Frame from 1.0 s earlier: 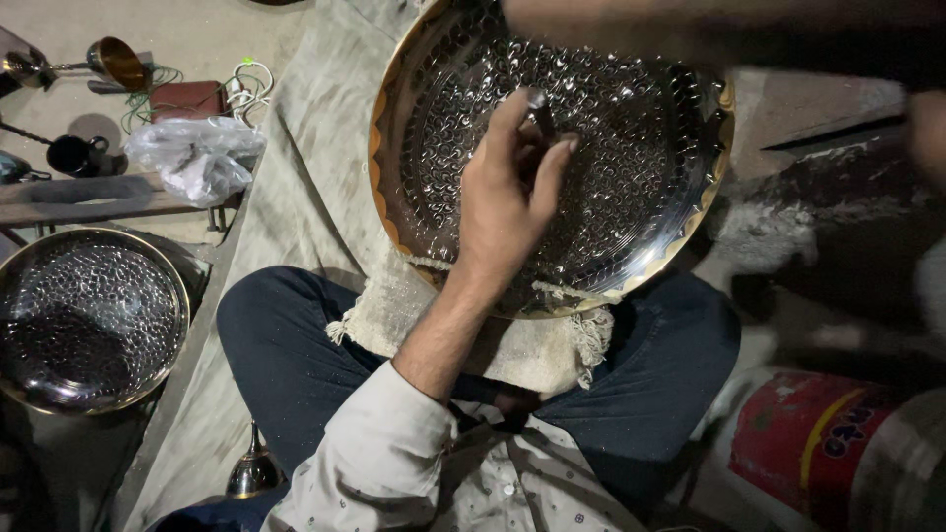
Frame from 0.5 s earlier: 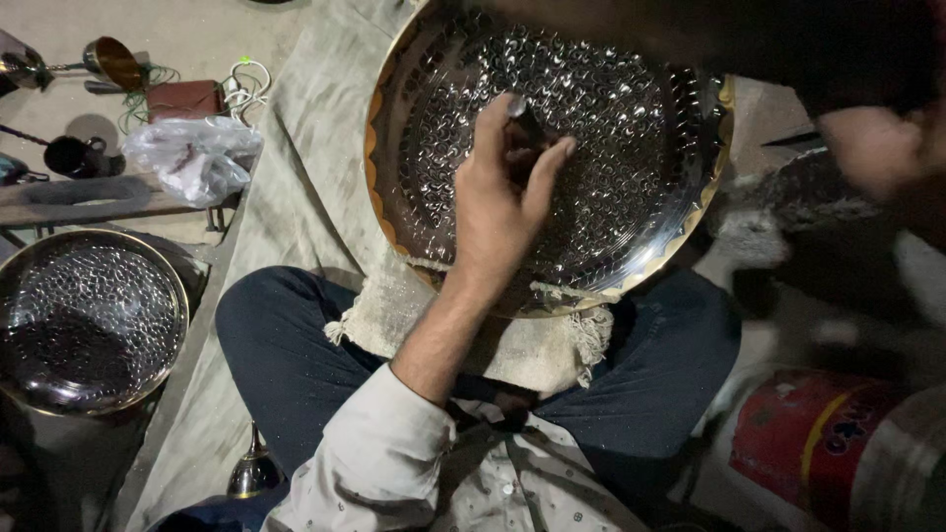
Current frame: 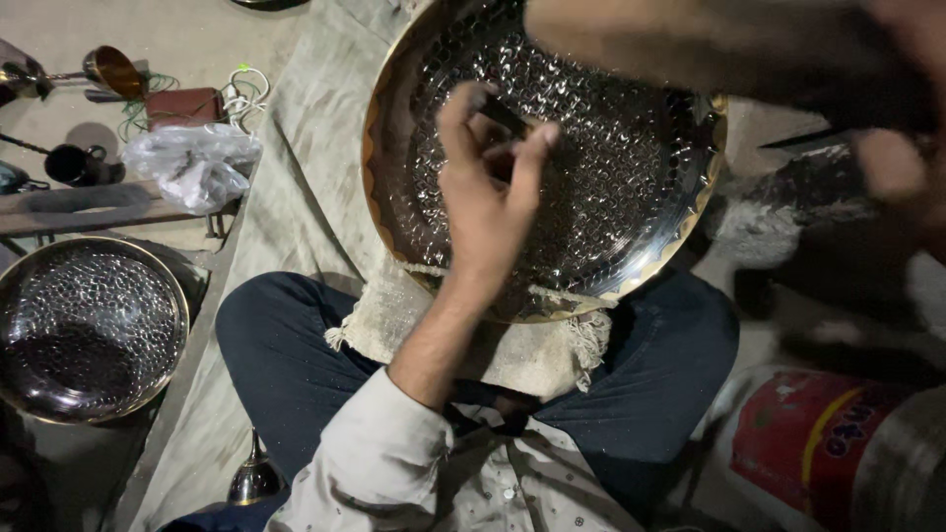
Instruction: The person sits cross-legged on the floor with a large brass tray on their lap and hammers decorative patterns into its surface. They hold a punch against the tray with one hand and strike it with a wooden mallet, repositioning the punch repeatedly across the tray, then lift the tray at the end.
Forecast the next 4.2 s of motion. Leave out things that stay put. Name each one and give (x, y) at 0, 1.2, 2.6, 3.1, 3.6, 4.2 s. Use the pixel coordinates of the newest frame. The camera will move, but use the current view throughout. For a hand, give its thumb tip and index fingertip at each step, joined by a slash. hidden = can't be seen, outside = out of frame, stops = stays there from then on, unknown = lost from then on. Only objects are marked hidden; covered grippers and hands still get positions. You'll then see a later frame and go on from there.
dark metal punch: (504, 115) (522, 126) (524, 118) (527, 119) (273, 191) (180, 345)
wooden mallet: (709, 47) (609, 54) (677, 28) (664, 35) hidden hidden
left hand: (540, 134)/(483, 91) (537, 143)/(496, 87) (549, 140)/(508, 88) (553, 142)/(516, 96) (373, 174)/(266, 160) (211, 361)/(178, 349)
right hand: (842, 109)/(832, 33) (786, 117)/(809, 19) (776, 132)/outside (770, 141)/outside (811, 330)/(933, 272) (626, 488)/(622, 428)

